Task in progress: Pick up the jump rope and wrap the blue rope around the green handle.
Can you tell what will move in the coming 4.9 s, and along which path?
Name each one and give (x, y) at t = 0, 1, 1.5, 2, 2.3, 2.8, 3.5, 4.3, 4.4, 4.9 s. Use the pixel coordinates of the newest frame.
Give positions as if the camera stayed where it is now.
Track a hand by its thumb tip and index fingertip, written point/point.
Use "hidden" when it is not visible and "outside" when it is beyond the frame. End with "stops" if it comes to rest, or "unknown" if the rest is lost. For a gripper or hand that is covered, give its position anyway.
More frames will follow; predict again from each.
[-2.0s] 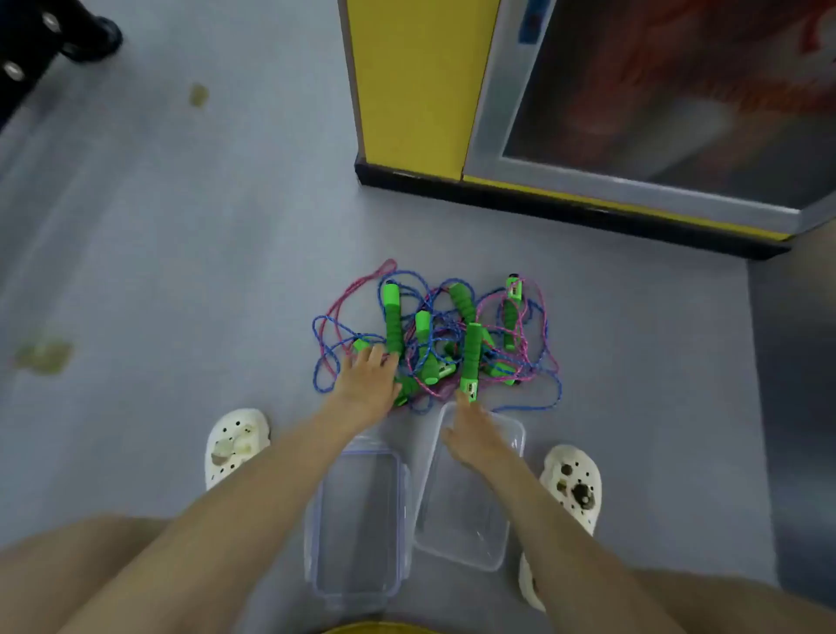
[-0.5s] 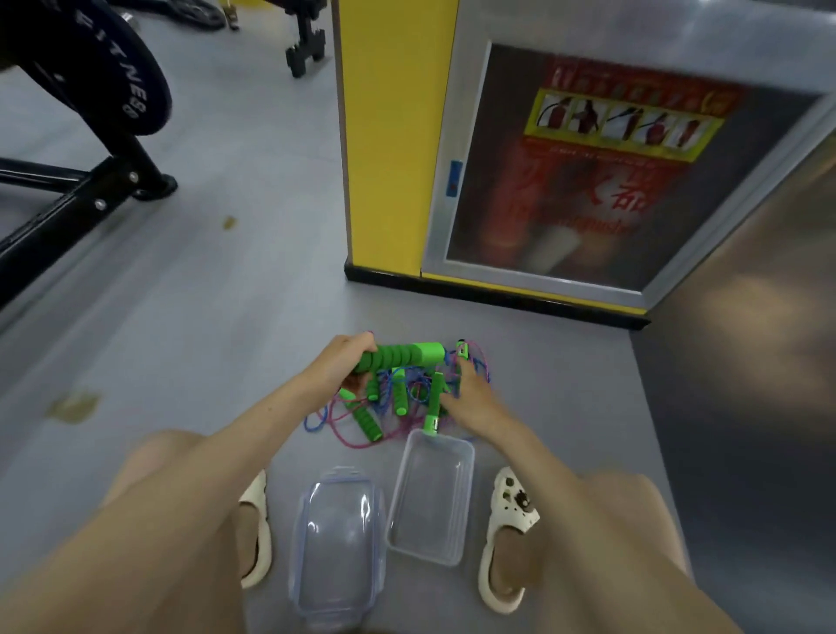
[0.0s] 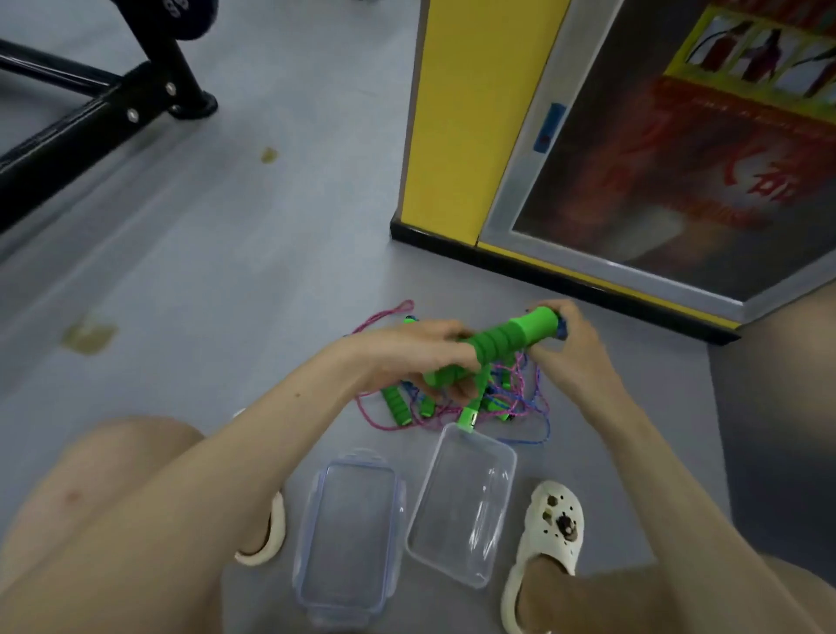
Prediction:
blue jump rope with green handles: (496, 342) (421, 300) (404, 291) (455, 294) (462, 341) (472, 350) (457, 293) (453, 341) (452, 342) (431, 305)
left hand: (477, 366)/(488, 357) (460, 243)/(492, 257) (438, 247)/(470, 251) (448, 332)/(472, 268) (459, 386)/(483, 369) (514, 369)/(565, 365) (473, 328)/(470, 237) (498, 343)/(541, 341) (500, 339)/(545, 331) (466, 319)/(480, 270)
right hand: (527, 347)/(527, 314) (453, 375)/(473, 391) (439, 380)/(449, 398) (480, 379)/(482, 398) (527, 313)/(518, 333) (519, 299)/(502, 325) (478, 373)/(508, 383) (508, 307)/(507, 325) (480, 318)/(468, 323) (441, 371)/(449, 390)

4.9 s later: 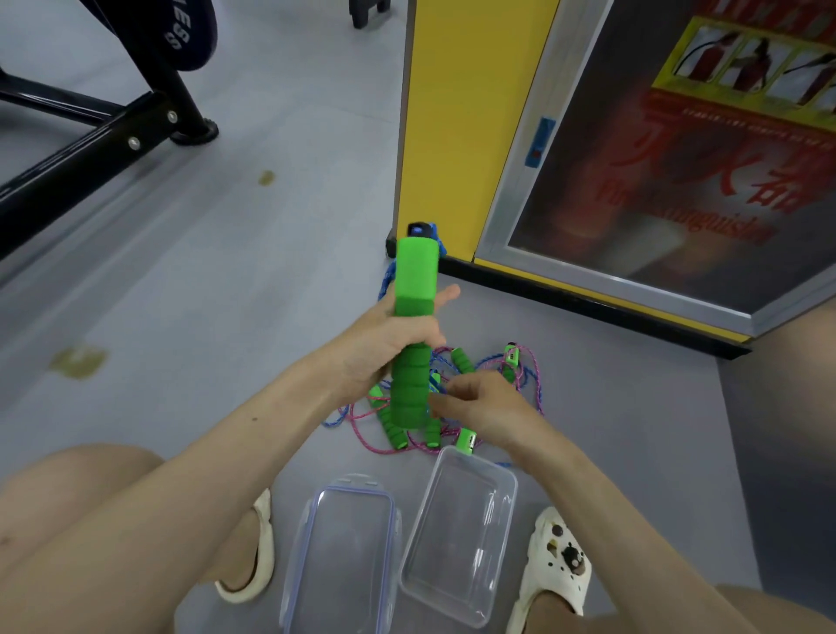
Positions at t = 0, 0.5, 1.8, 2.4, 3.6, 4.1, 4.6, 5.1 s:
blue jump rope with green handles: (414, 327) (415, 342) (407, 329) (412, 368) (409, 330) (418, 372) (426, 346) (340, 300)
left hand: (447, 344)/(464, 290) (415, 393)/(429, 349) (397, 370)/(417, 279) (441, 394)/(479, 411) (397, 361)/(413, 280) (436, 406)/(463, 418) (450, 361)/(512, 326) (358, 284)/(362, 238)
right hand: (426, 398)/(435, 418) (476, 333)/(461, 341) (451, 350)/(450, 361) (466, 331)/(450, 347) (458, 348)/(463, 364) (478, 323)/(466, 334) (444, 390)/(435, 369) (475, 346)/(478, 365)

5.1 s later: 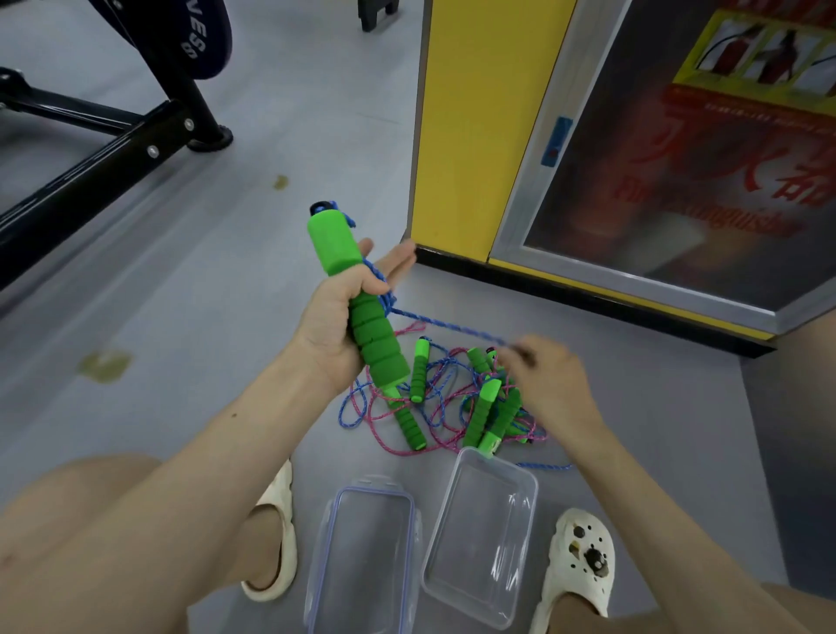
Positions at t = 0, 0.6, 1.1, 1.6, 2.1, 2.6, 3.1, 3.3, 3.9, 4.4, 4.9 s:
blue jump rope with green handles: (366, 303) (438, 339) (461, 359) (410, 319) (426, 338) (460, 384) (441, 330) (418, 323) (433, 362) (451, 358) (419, 325)
left hand: (385, 287)/(387, 241) (445, 384)/(437, 366) (489, 375)/(544, 360) (437, 314)/(470, 275) (418, 379)/(415, 354) (479, 418)/(517, 407) (464, 329)/(479, 280) (454, 333)/(449, 288) (441, 409)/(444, 390) (474, 372)/(537, 351) (454, 328)/(468, 284)
right hand: (499, 347)/(502, 367) (498, 332)/(491, 340) (495, 372)/(485, 370) (452, 403)/(454, 417) (472, 358)/(472, 358) (493, 333)/(479, 344) (460, 389)/(458, 410) (466, 396)/(472, 394) (498, 326)/(502, 334) (472, 370)/(458, 382) (468, 431)/(471, 430)

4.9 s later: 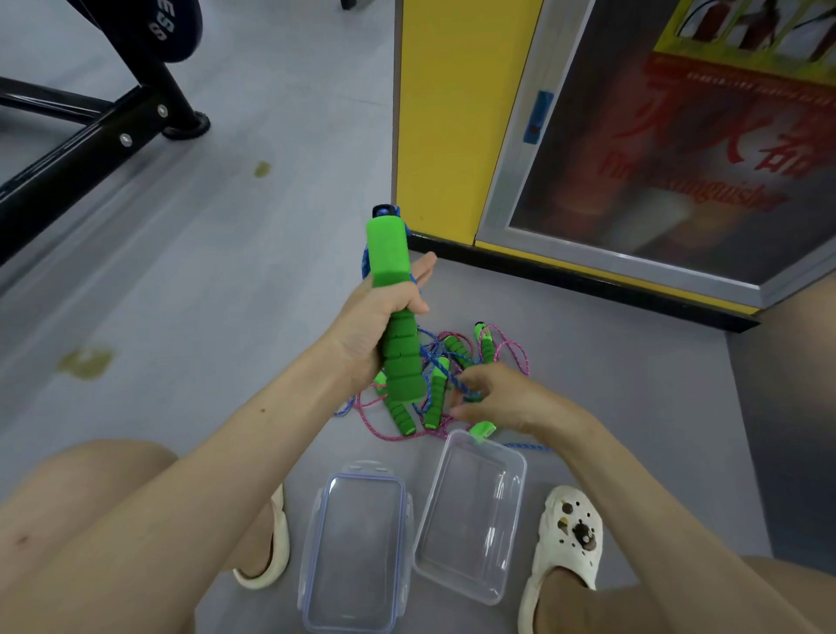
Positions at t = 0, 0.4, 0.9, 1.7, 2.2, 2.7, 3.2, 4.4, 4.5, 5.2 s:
blue jump rope with green handles: (396, 307) (408, 311) (417, 353) (414, 318) (396, 299) (426, 359) (402, 301) (426, 355) (428, 340) (443, 332)
left hand: (429, 309)/(443, 263) (416, 350)/(410, 307) (442, 375)/(456, 382) (445, 319)/(461, 287) (399, 332)/(388, 315) (453, 367)/(498, 389) (431, 300)/(445, 264) (441, 353)/(499, 364) (444, 337)/(508, 327) (458, 378)/(441, 354)
right hand: (449, 413)/(452, 411) (458, 335)/(460, 337) (474, 315)/(478, 320) (442, 359)/(439, 370) (466, 321)/(463, 333) (460, 311)/(446, 326) (437, 377)/(440, 375) (465, 324)/(450, 336) (451, 358)/(452, 354) (447, 380)/(439, 369)

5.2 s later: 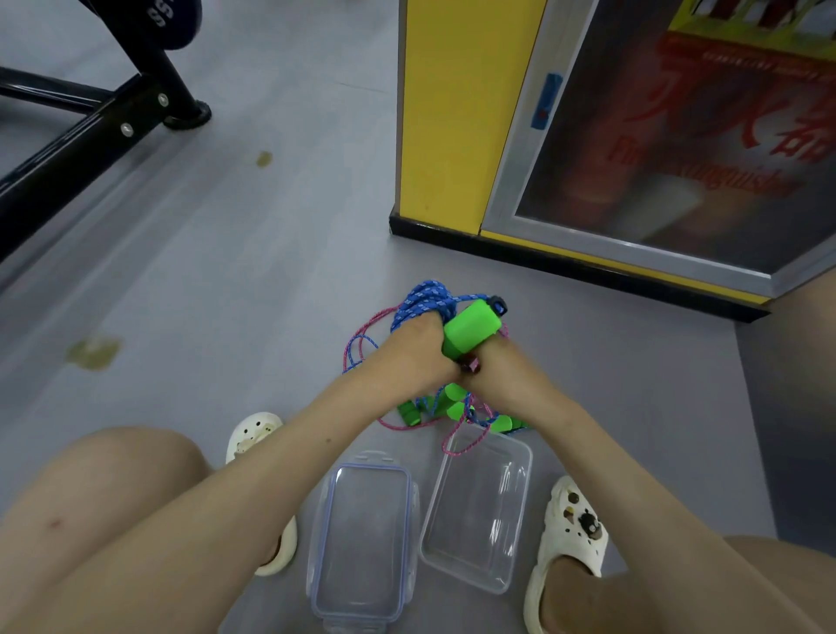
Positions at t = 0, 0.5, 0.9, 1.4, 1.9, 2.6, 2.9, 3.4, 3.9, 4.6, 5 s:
blue jump rope with green handles: (451, 322) (401, 330) (368, 310) (377, 315) (372, 307) (366, 298) (386, 330) (440, 334) (470, 348) (457, 351) (452, 348)
left hand: (466, 368)/(449, 343) (424, 331)/(440, 336) (374, 281)/(381, 273) (387, 320)/(394, 313) (382, 283)/(410, 267) (382, 282)/(410, 270) (382, 311)/(392, 313) (451, 312)/(497, 313) (477, 329)/(516, 317) (463, 338)/(492, 344) (452, 340)/(476, 346)
right hand: (455, 370)/(447, 359) (453, 356)/(447, 354) (446, 350)/(451, 331) (464, 307)/(457, 304) (421, 372)/(394, 333) (401, 309)/(382, 335) (445, 283)/(438, 316) (465, 318)/(450, 344) (496, 324)/(466, 343) (459, 372)/(470, 330) (456, 364)/(469, 342)

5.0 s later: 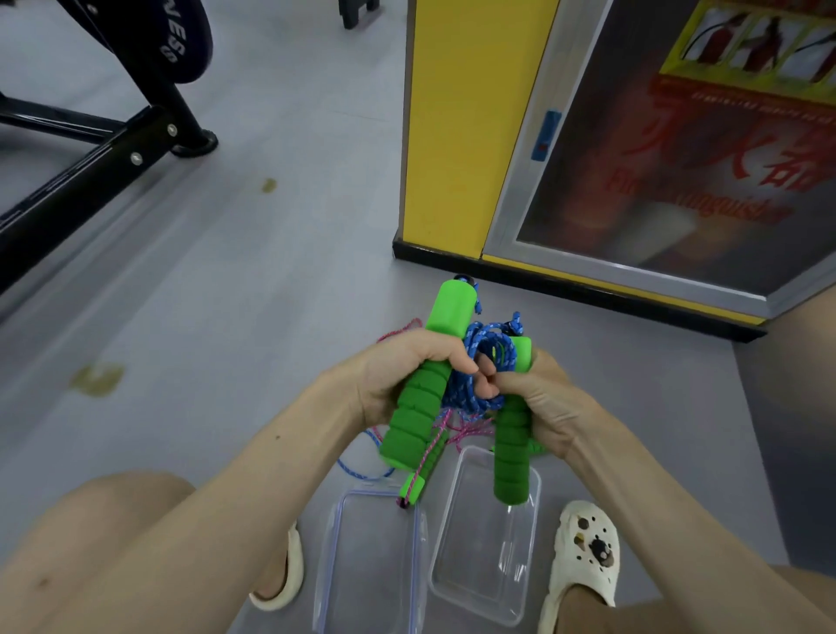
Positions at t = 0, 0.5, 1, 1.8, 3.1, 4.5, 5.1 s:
blue jump rope with green handles: (470, 379) (498, 376) (515, 368) (485, 341) (479, 402) (475, 392) (446, 389)
left hand: (471, 373)/(494, 378) (502, 361)/(515, 372) (434, 335)/(426, 334) (413, 304)/(390, 273) (486, 359)/(484, 342) (501, 408)/(501, 397) (468, 402)/(470, 393)
right hand: (473, 394)/(486, 373) (495, 390)/(500, 355) (533, 352)/(551, 351) (589, 294)/(616, 275) (501, 348)/(497, 326) (512, 321)/(500, 330) (508, 341)/(507, 332)

